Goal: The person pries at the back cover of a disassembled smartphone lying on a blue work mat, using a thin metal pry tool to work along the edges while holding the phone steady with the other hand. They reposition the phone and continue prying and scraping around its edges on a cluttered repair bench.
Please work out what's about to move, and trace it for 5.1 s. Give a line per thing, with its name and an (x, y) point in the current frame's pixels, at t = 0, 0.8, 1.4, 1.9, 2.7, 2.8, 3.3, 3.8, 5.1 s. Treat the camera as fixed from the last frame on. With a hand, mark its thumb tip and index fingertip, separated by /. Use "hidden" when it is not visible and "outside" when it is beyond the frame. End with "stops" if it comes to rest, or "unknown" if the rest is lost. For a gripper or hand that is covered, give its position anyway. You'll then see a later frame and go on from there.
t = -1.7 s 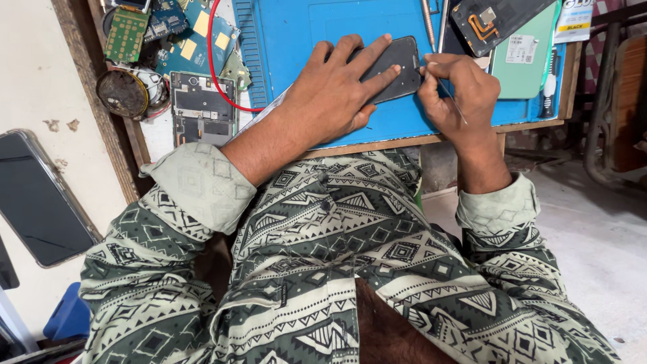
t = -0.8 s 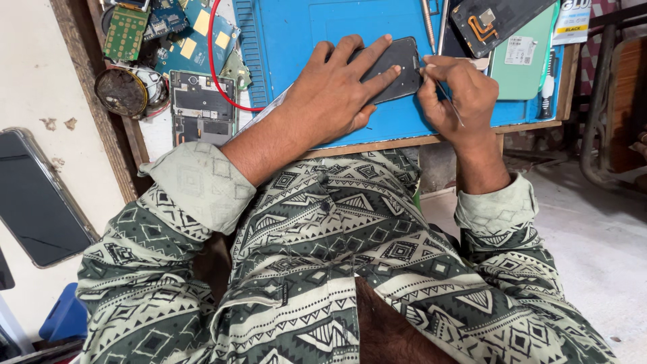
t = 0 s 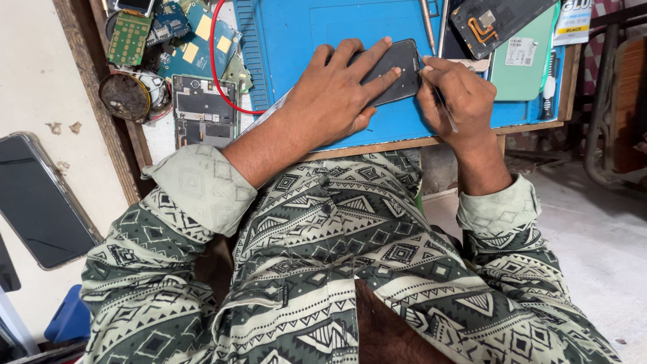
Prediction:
disassembled black smartphone: (376, 78) (382, 75) (382, 76) (386, 75) (387, 75) (388, 76) (378, 78) (359, 84) (370, 92)
thin metal pry tool: (443, 105) (432, 72) (412, 65) (418, 63) (469, 63) (469, 61) (444, 76) (415, 84) (424, 103)
left hand: (370, 112)/(395, 69) (371, 113)/(396, 72) (372, 111)/(397, 72) (372, 111)/(396, 74) (373, 111)/(398, 69) (373, 114)/(398, 66) (341, 132)/(337, 52) (311, 144)/(301, 65) (330, 143)/(344, 92)
right hand: (423, 77)/(430, 72) (414, 47)/(422, 40) (415, 41)/(427, 40) (422, 39)/(429, 38) (463, 21)/(463, 16) (463, 22)/(471, 7) (432, 44)/(440, 27) (399, 62)/(407, 41) (395, 84)/(402, 72)

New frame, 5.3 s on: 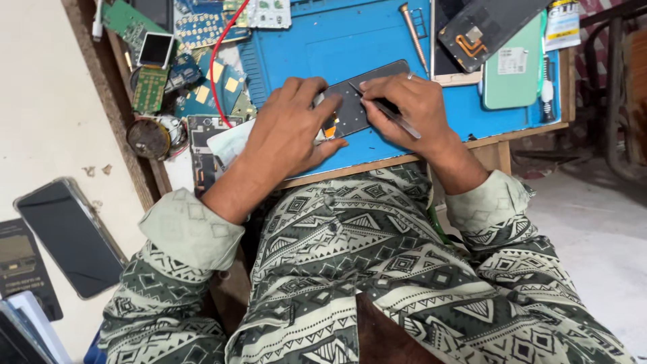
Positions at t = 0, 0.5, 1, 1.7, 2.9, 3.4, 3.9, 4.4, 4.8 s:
thin metal pry tool: (389, 113) (383, 114) (383, 115) (391, 116) (411, 107) (396, 112) (393, 112) (399, 111) (422, 102)
right hand: (366, 101)/(371, 94) (362, 104)/(367, 98) (362, 107)/(369, 104) (370, 99)/(377, 101) (389, 83)/(396, 87) (372, 95)/(381, 96) (369, 95)/(380, 98) (375, 89)/(385, 94) (402, 80)/(404, 78)

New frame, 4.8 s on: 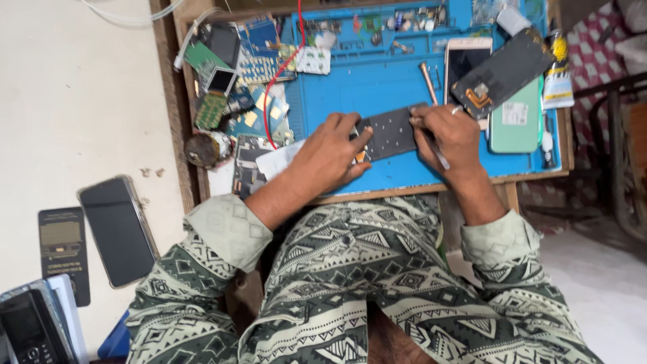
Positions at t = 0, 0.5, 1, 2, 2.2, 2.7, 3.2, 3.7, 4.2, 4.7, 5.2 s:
thin metal pry tool: (432, 143) (418, 145) (436, 136) (398, 121) (401, 120) (408, 116) (417, 113) (402, 120) (429, 117) (414, 123) (411, 125)
right hand: (416, 124)/(417, 122) (402, 125)/(404, 123) (411, 111)/(411, 102) (380, 117)/(385, 108) (383, 118)/(387, 107) (389, 118)/(398, 111) (401, 110)/(408, 105) (382, 115)/(389, 108) (408, 114)/(415, 111) (393, 113)/(400, 110) (392, 114)/(398, 111)

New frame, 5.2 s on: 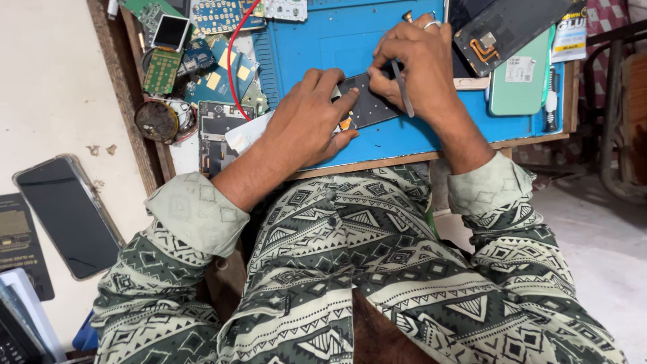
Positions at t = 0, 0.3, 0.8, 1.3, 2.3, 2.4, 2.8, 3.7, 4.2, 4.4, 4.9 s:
disassembled black smartphone: (370, 98) (371, 97) (369, 98) (380, 95) (380, 89) (380, 89) (385, 81) (385, 86) (381, 90) (381, 90) (378, 98)
thin metal pry tool: (400, 86) (415, 82) (400, 88) (469, 61) (432, 67) (433, 62) (440, 53) (441, 57) (446, 66) (439, 63) (416, 80)
left hand: (351, 139)/(353, 93) (351, 140)/(352, 94) (351, 140)/(352, 93) (351, 141)/(353, 93) (354, 132)/(355, 90) (354, 130)/(355, 87) (354, 125)/(352, 81) (360, 132)/(357, 85) (353, 139)/(353, 90) (355, 135)/(353, 90) (351, 140)/(351, 95)
right hand: (380, 74)/(386, 70) (387, 72)/(394, 69) (382, 74)/(389, 70) (434, 45)/(436, 40) (405, 56)/(415, 49) (405, 53)/(414, 44) (402, 46)/(411, 36) (399, 54)/(422, 35) (408, 51)/(425, 47) (403, 50)/(417, 46) (379, 66)/(395, 61)

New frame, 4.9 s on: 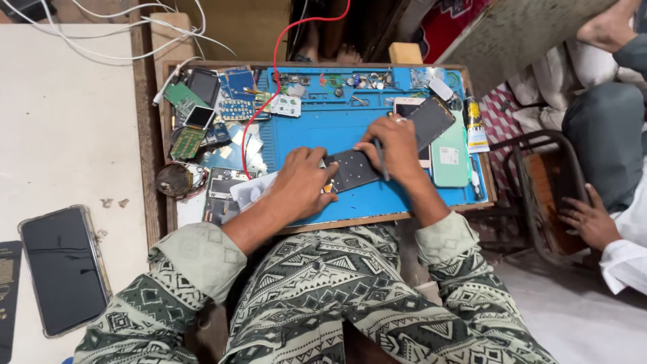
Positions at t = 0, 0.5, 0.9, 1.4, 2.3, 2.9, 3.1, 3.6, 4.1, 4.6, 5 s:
disassembled black smartphone: (355, 169) (344, 175) (344, 175) (343, 175) (340, 177) (340, 173) (341, 172) (344, 173) (345, 167) (346, 164) (347, 157)
thin metal pry tool: (381, 158) (351, 173) (354, 164) (361, 169) (353, 185) (356, 170) (361, 175) (367, 170) (374, 175) (373, 168) (372, 164)
left hand: (334, 201)/(334, 166) (333, 203)/(333, 168) (329, 204)/(332, 169) (329, 206)/(331, 169) (326, 206)/(325, 168) (326, 203)/(328, 165) (326, 200)/(328, 167) (333, 205)/(331, 150) (272, 152)/(280, 142) (299, 200)/(298, 150) (280, 197)/(312, 128)
right hand: (354, 148)/(366, 144) (325, 160)/(333, 156) (334, 157)/(340, 151) (334, 165)/(340, 155) (332, 157)/(338, 154) (338, 147)/(344, 144) (346, 139)/(350, 139) (341, 165)/(351, 149) (347, 196)/(353, 168) (343, 189)/(358, 161) (336, 181)/(356, 154)

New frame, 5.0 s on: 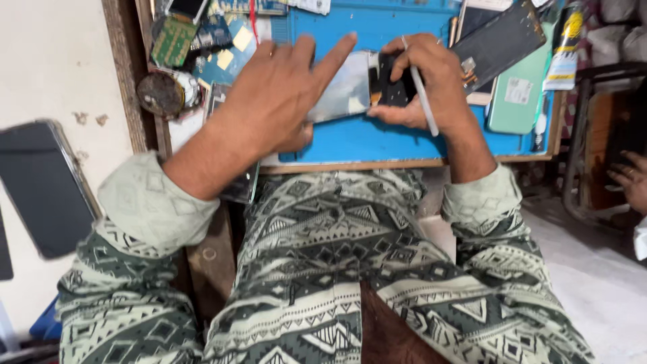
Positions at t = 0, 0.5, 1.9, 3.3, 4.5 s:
disassembled black smartphone: (390, 81) (370, 81) (372, 95) (361, 94) (362, 94)
thin metal pry tool: (421, 93) (401, 101) (405, 107) (438, 134) (442, 136)
left hand: (298, 125)/(349, 32) (340, 10)/(341, 8) (346, 59)/(326, 2) (337, 44)/(332, 35) (335, 51)/(335, 41)
right hand: (369, 111)/(401, 76) (353, 102)/(389, 79) (359, 92)/(388, 69) (421, 118)/(414, 107) (414, 120)/(421, 119)

